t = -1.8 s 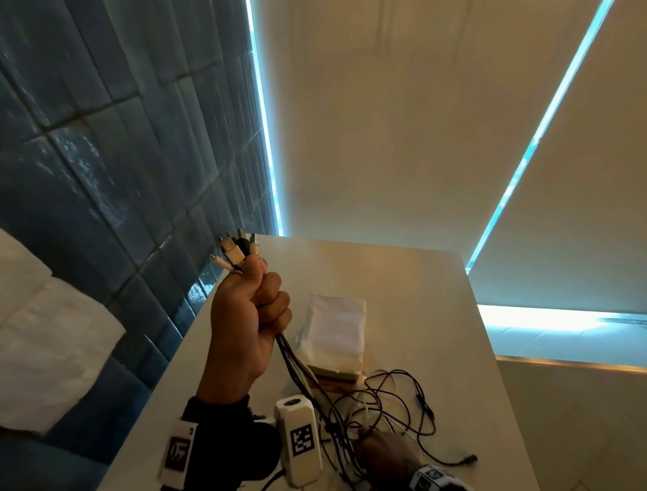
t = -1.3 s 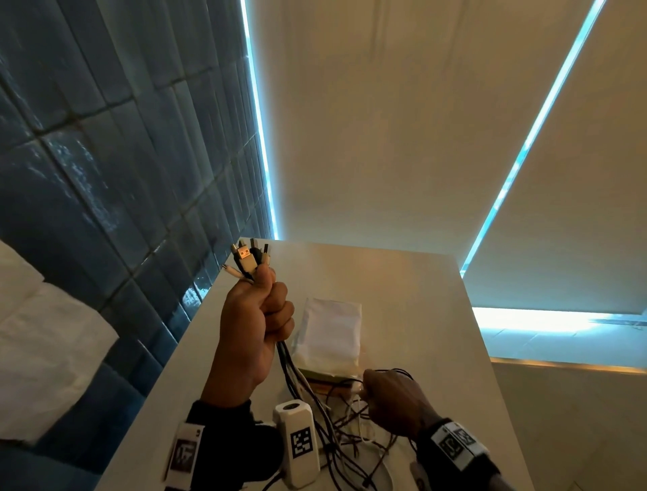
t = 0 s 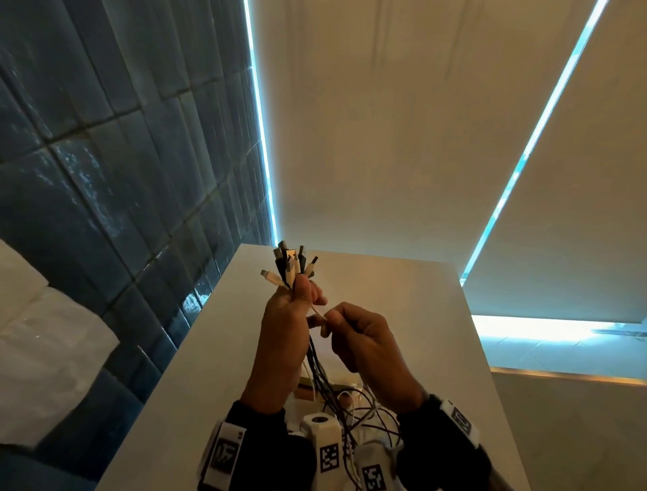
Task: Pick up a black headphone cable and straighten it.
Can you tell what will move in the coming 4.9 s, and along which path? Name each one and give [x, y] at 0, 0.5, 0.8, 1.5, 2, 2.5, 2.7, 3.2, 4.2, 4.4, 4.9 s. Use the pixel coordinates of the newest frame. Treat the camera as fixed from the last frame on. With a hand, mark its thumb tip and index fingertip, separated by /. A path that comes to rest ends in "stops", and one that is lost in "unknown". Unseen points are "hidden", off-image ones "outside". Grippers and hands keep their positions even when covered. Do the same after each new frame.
bundle of black and white cables: [313, 359] [304, 360] [295, 363] [299, 363] [303, 356] [295, 365] [293, 365] [296, 363] [308, 360] [304, 362] [301, 359]
thin white cable: [321, 318] [321, 355] [319, 370] [330, 287] [317, 360] [322, 368] [321, 369] [343, 348] [324, 354] [324, 361] [327, 370]
left hand: [298, 274]/[319, 297] [276, 270]/[291, 297] [266, 271]/[280, 294] [281, 272]/[300, 294] [273, 266]/[287, 290] [279, 272]/[290, 301] [278, 272]/[288, 302] [285, 276]/[299, 299] [292, 279]/[302, 306] stops
right hand: [333, 310]/[325, 335] [328, 363]/[331, 383] [337, 385]/[341, 404] [349, 305]/[346, 321] [329, 374]/[332, 388] [331, 375]/[335, 395] [339, 383]/[346, 400] [362, 352]/[360, 362] [331, 361]/[334, 380] [335, 370]/[339, 388] [349, 392]/[352, 409]

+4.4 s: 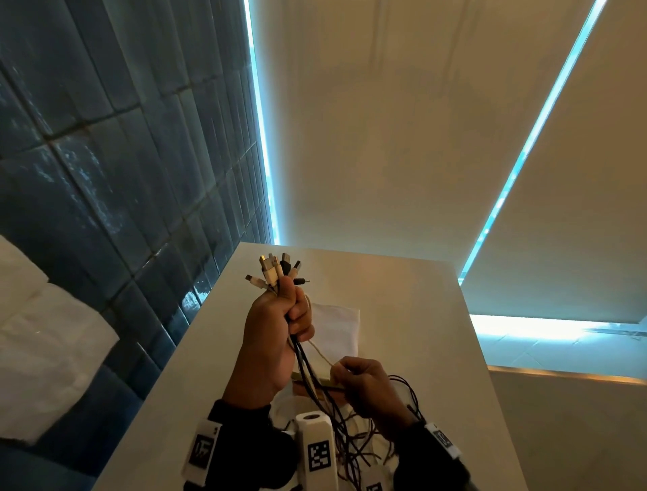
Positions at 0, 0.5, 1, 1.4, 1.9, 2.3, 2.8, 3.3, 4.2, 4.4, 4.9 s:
bundle of black and white cables: [302, 357] [299, 355] [302, 351] [311, 345] [305, 352] [302, 354] [301, 357] [310, 349] [300, 354] stops
thin white cable: [322, 355] [326, 365] [332, 295] [316, 321] [323, 351] [325, 361] [333, 307] [318, 328] [321, 362] [323, 366] [334, 337]
left hand: [287, 275]/[296, 303] [290, 275]/[297, 301] [295, 280]/[309, 292] [286, 273]/[297, 289] [292, 276]/[299, 298] [289, 274]/[299, 296] [295, 282]/[303, 300] [291, 272]/[300, 289] [288, 275]/[298, 298] [287, 276]/[297, 298] [283, 273]/[293, 295]
right hand: [333, 366]/[338, 384] [347, 388]/[350, 405] [347, 302]/[341, 314] [328, 330]/[324, 344] [334, 369]/[334, 384] [342, 385]/[344, 402] [353, 314]/[346, 325] [330, 343]/[332, 358] [342, 390]/[345, 404] [346, 400]/[345, 410] [351, 354]/[348, 361]

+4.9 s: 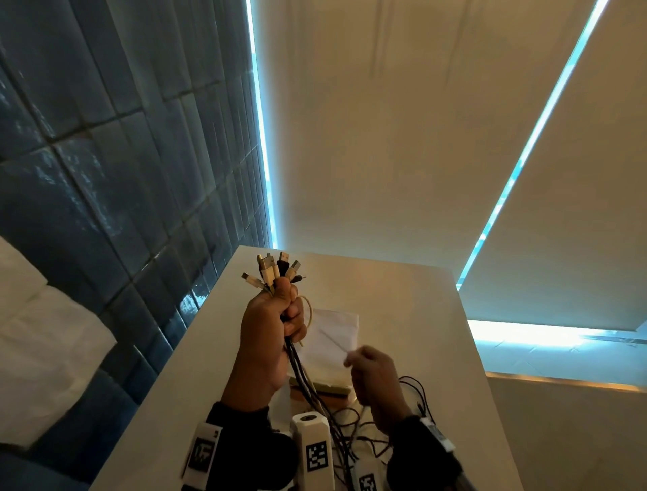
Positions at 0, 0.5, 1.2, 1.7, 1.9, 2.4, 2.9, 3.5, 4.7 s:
thin white cable: [334, 342] [303, 322] [315, 357] [318, 367] [325, 354] [307, 317] [308, 346] [311, 363] [309, 336]
left hand: [284, 278]/[294, 300] [281, 280]/[297, 287] [283, 278]/[292, 298] [283, 279]/[293, 299] [284, 283]/[293, 300] [288, 285]/[306, 294] [278, 275]/[287, 295] [279, 279]/[288, 299] [272, 277]/[283, 289]
right hand: [350, 359]/[347, 367] [314, 339]/[316, 355] [328, 375]/[330, 388] [335, 394]/[340, 408] [343, 365]/[339, 374] [321, 328]/[319, 342] [321, 358]/[321, 374] [329, 384]/[331, 401] [321, 349]/[316, 361]

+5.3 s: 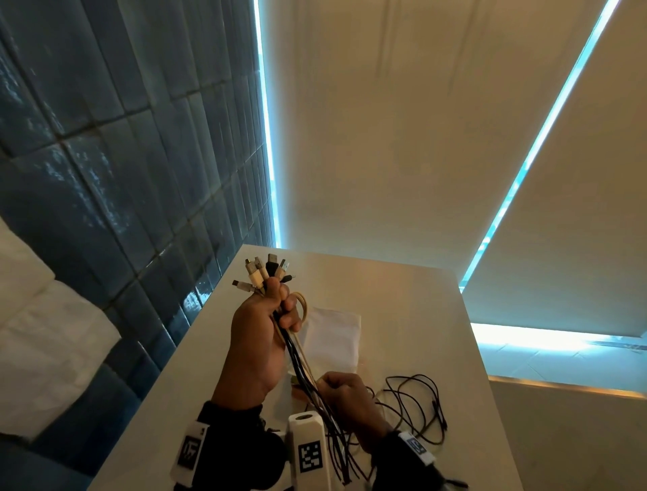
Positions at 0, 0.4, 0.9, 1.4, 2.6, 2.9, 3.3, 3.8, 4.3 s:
thin white cable: [306, 362] [305, 372] [303, 300] [301, 337] [317, 305] [303, 306] [307, 333] [307, 354] [318, 319]
left hand: [273, 278]/[284, 292] [279, 278]/[288, 297] [281, 283]/[301, 290] [276, 275]/[289, 286] [280, 283]/[290, 299] [283, 279]/[299, 281] [275, 272]/[288, 282] [275, 275]/[285, 293] [281, 286]/[292, 301]
right hand: [314, 385]/[316, 402] [323, 389]/[323, 406] [316, 308]/[312, 320] [311, 348]/[309, 362] [333, 317]/[328, 324] [312, 316]/[311, 330] [315, 343]/[315, 361] [319, 373]/[322, 391] [338, 328]/[334, 339]

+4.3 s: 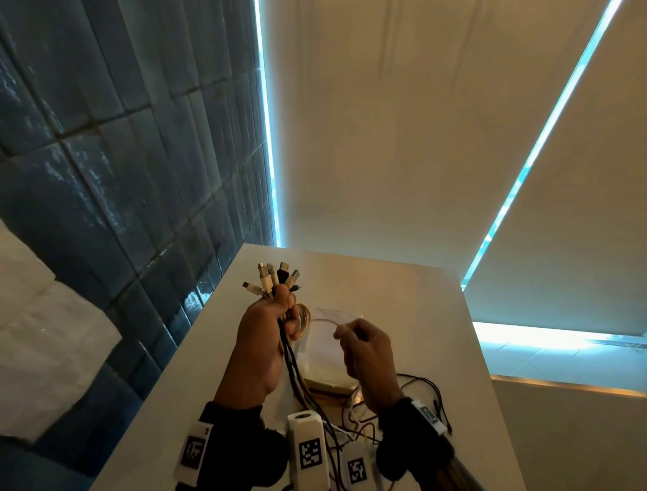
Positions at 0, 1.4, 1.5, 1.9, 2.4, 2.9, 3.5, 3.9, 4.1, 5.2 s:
bundle of black and white cables: [289, 357] [298, 354] [298, 354] [291, 360] [304, 355] [297, 357] [302, 362] [328, 355] [337, 357] hidden
thin white cable: [320, 320] [313, 356] [313, 357] [322, 336] [301, 317] [337, 353] [431, 338] [403, 402] [354, 370] hidden
left hand: [284, 287]/[294, 303] [291, 275]/[301, 299] [293, 276]/[303, 299] [295, 289]/[303, 311] [287, 282]/[298, 292] [287, 281]/[298, 305] [306, 289]/[316, 310] [319, 280]/[328, 298] [331, 279]/[340, 302] unknown
right hand: [340, 329]/[337, 340] [325, 376]/[324, 387] [325, 378]/[326, 392] [340, 339]/[336, 349] [309, 333]/[308, 346] [372, 374]/[376, 401] [615, 388]/[589, 411] outside/[642, 445] [477, 393]/[471, 394] unknown

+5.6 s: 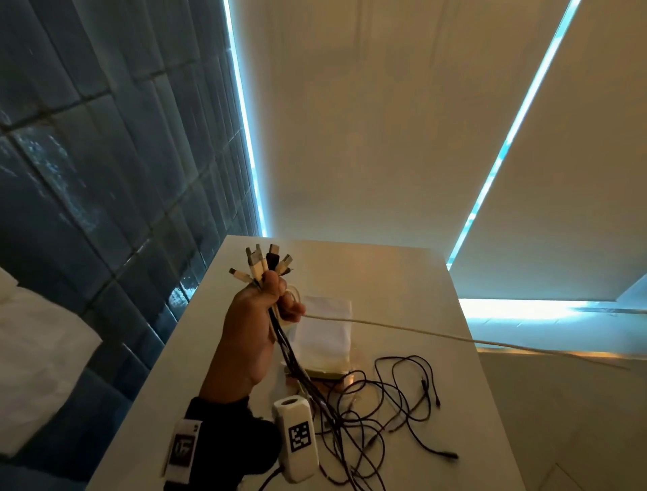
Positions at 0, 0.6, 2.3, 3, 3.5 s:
thin white cable: hidden hidden hidden [387, 299] [437, 332]

